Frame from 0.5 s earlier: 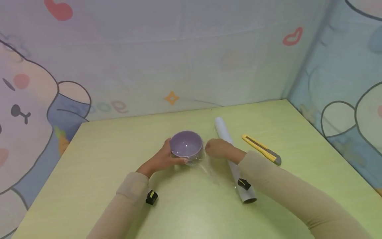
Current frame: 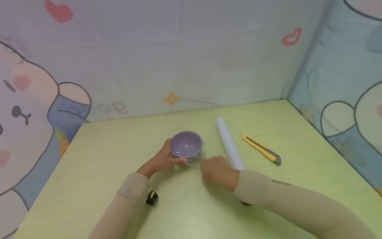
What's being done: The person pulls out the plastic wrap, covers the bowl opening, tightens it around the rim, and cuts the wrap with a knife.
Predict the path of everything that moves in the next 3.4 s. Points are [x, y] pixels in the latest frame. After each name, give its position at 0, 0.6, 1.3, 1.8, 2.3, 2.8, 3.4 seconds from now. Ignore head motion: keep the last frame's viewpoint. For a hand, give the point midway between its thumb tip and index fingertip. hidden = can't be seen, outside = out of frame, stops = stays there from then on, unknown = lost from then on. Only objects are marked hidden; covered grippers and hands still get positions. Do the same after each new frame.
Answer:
white plastic wrap roll: [233, 158] [239, 160] [242, 146] stops
right hand: [207, 168] [211, 157] [204, 146] [201, 146] [202, 148] [202, 148] [198, 154]

